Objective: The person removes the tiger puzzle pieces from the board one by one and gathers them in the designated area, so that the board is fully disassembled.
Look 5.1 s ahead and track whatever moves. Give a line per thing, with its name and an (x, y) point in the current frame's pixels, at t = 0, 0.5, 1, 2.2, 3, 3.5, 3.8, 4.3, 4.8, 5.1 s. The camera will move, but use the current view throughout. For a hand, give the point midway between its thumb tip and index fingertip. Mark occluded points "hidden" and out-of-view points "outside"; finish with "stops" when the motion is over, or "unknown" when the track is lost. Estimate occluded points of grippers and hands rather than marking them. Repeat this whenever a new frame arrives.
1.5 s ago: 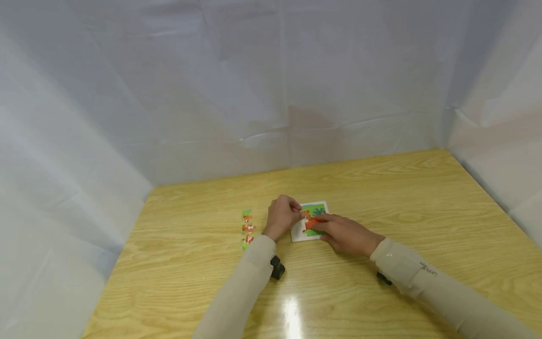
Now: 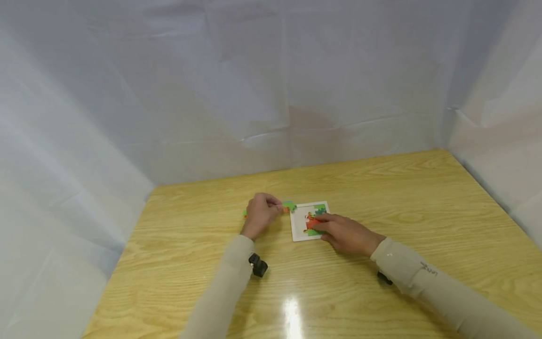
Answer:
green and orange puzzle piece (top edge): (289, 206) (273, 207) (265, 210) stops
left hand: (275, 205) (260, 207) (252, 209) (252, 209) (294, 214) (299, 215) stops

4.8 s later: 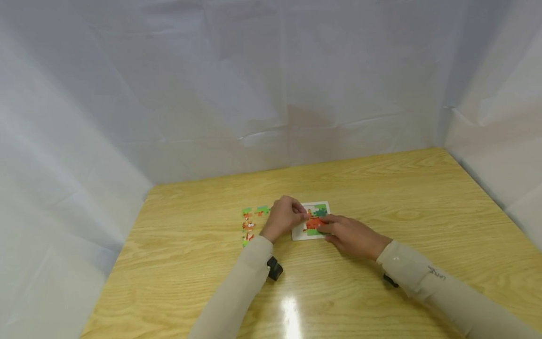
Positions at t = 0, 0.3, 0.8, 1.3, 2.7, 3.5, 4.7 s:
orange tiger-body puzzle piece (centre): (312, 220) (310, 219) (288, 216) (270, 217) (263, 223) stops
left hand: (299, 214) (297, 213) (277, 211) (260, 212) (253, 217) (254, 218) (298, 227)

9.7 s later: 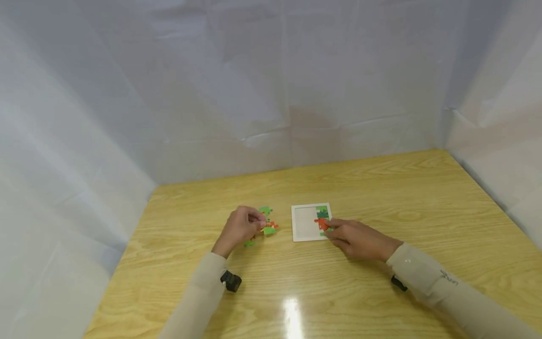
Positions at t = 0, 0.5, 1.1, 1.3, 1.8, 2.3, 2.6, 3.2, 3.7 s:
left hand: (259, 222) (256, 227) (256, 229) (257, 230) (257, 231) (272, 221) (285, 217) (303, 213) (309, 213)

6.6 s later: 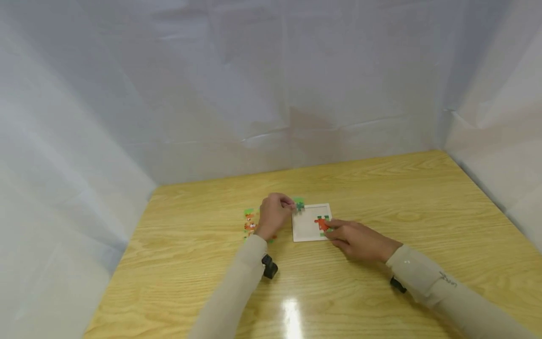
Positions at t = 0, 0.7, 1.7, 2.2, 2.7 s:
green foliage corner puzzle piece: (300, 204) (282, 205) stops
left hand: (287, 205) (271, 207) (272, 209) (284, 209) (307, 219)

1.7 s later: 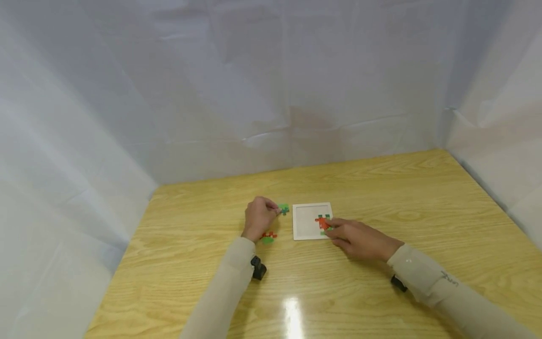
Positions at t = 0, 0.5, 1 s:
left hand: (272, 208) (284, 208) (307, 218)

